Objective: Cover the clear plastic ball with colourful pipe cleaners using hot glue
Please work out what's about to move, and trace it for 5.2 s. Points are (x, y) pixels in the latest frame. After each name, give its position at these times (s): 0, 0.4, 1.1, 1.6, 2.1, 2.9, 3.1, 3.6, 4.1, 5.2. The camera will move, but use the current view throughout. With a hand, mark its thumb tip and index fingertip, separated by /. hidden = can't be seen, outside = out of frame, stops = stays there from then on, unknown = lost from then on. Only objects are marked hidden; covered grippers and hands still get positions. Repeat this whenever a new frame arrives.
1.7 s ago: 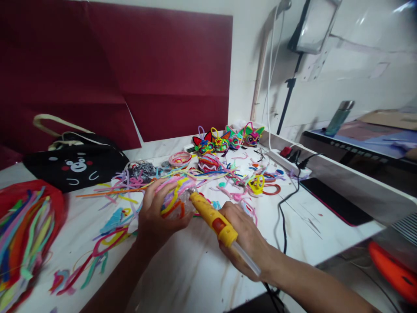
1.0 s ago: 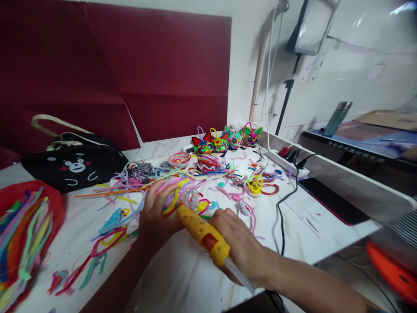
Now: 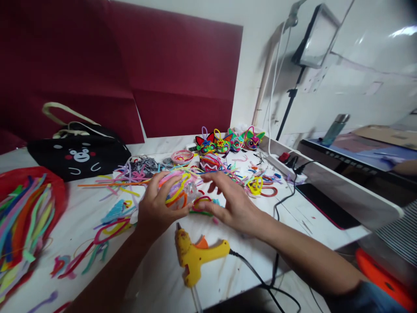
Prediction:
clear plastic ball with pipe cleaner stripes: (178, 190) (181, 191) (184, 192) (187, 194) (189, 197) (191, 199) stops
left hand: (188, 199)/(179, 178) (191, 202)/(185, 181) (192, 203)/(183, 180) (193, 206)/(186, 181) (194, 210)/(187, 183) (197, 224)/(188, 183) (188, 223)/(189, 184) (181, 200)/(189, 186) (181, 200)/(190, 187) (185, 198)/(190, 184)
right hand: (200, 208)/(198, 185) (198, 183)/(197, 187) (195, 182)/(203, 190) (194, 188)/(205, 186) (199, 193)/(207, 183) (200, 194)/(204, 182) (200, 194)/(204, 182) (200, 197)/(203, 183) (201, 198)/(204, 183) (204, 185)/(202, 184)

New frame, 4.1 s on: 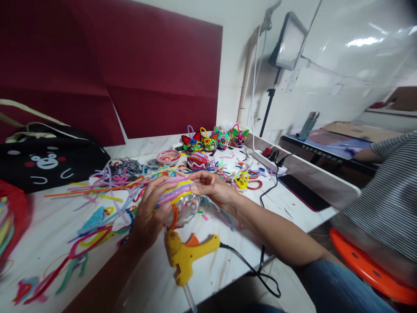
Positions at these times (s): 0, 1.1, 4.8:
right hand: (188, 196)/(191, 181) (191, 183)/(189, 182) (188, 195)/(187, 181)

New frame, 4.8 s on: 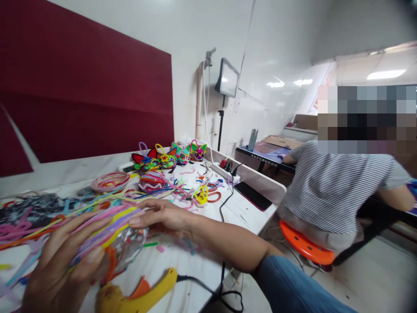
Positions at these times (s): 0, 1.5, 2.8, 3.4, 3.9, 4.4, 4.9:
clear plastic ball with pipe cleaner stripes: (111, 241) (119, 233) (121, 232) (120, 233) (120, 232) (119, 233) (116, 233)
left hand: (101, 244)/(112, 218) (97, 241)/(111, 207) (118, 241)/(122, 209) (121, 237)/(120, 210) (125, 240)/(122, 212) (125, 238)/(115, 210) (125, 239)/(104, 206)
right hand: (128, 232)/(132, 212) (129, 229)/(137, 211) (120, 240)/(135, 211) (122, 241)/(132, 210) (121, 241)/(131, 211) (121, 240)/(130, 210) (120, 244)/(127, 208)

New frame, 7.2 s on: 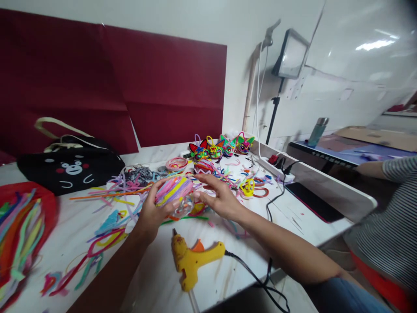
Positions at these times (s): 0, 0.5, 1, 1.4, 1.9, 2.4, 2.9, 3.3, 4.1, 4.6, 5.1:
clear plastic ball with pipe cleaner stripes: (175, 197) (166, 192) (164, 191) (173, 194) (176, 195) (178, 195) (179, 197) (179, 196) (179, 197) (178, 197) (164, 193)
yellow hot glue gun: (191, 261) (186, 261) (203, 244) (212, 217) (211, 217) (211, 219) (212, 221) (212, 222) (211, 223) (214, 222) (198, 249)
left hand: (179, 198)/(167, 180) (167, 194)/(156, 176) (165, 192)/(153, 178) (175, 198)/(164, 180) (180, 200)/(169, 181) (180, 201)/(170, 182) (183, 201)/(172, 182) (181, 202)/(172, 182) (182, 203)/(172, 183) (181, 202)/(172, 183) (168, 195)/(155, 177)
right hand: (193, 193)/(191, 179) (209, 277)/(192, 252) (219, 253)/(205, 238) (211, 232)/(208, 223) (209, 236)/(208, 227) (211, 239)/(211, 230) (212, 239)/(215, 233) (211, 240)/(215, 233) (212, 242)/(214, 233) (214, 236)/(215, 229) (204, 262)/(199, 243)

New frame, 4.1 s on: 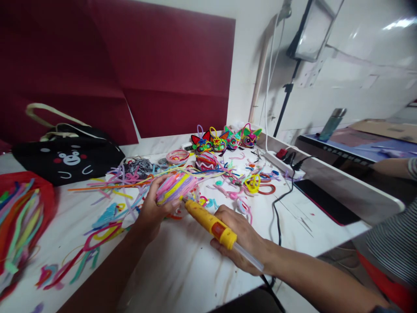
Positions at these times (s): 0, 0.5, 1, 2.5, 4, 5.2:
clear plastic ball with pipe cleaner stripes: (177, 193) (177, 193) (162, 188) (173, 190) (177, 192) (178, 191)
yellow hot glue gun: (211, 224) (215, 223) (197, 249) (193, 252) stops
left hand: (180, 199)/(171, 177) (179, 198)/(170, 177) (165, 190)/(152, 171) (181, 197)/(167, 175) (183, 200)/(169, 177) (183, 197)/(173, 175)
right hand: (212, 244)/(215, 235) (215, 238)/(216, 230) (203, 262)/(199, 241) (179, 200)/(192, 181) (182, 201)/(197, 183) (185, 198)/(200, 181)

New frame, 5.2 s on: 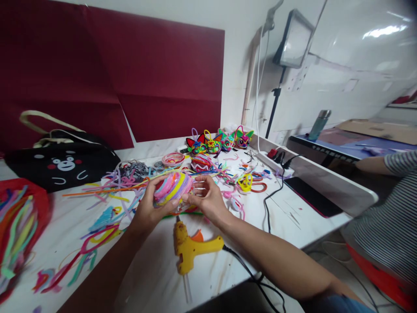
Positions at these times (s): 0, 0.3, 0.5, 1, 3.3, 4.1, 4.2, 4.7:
clear plastic ball with pipe cleaner stripes: (173, 191) (175, 192) (176, 193) (176, 194) (138, 182) (150, 186) stops
left hand: (178, 197)/(168, 177) (183, 202)/(168, 177) (185, 206)/(169, 177) (182, 204)/(172, 179) (149, 184)/(119, 172) (156, 196)/(145, 174) (156, 196)/(145, 174) (161, 194)/(146, 174)
right hand: (180, 197)/(195, 181) (179, 198)/(194, 181) (178, 200)/(192, 182) (177, 201)/(191, 185) (186, 189)/(186, 183) (151, 197)/(153, 197) (153, 196)/(155, 197) (153, 195)/(159, 194)

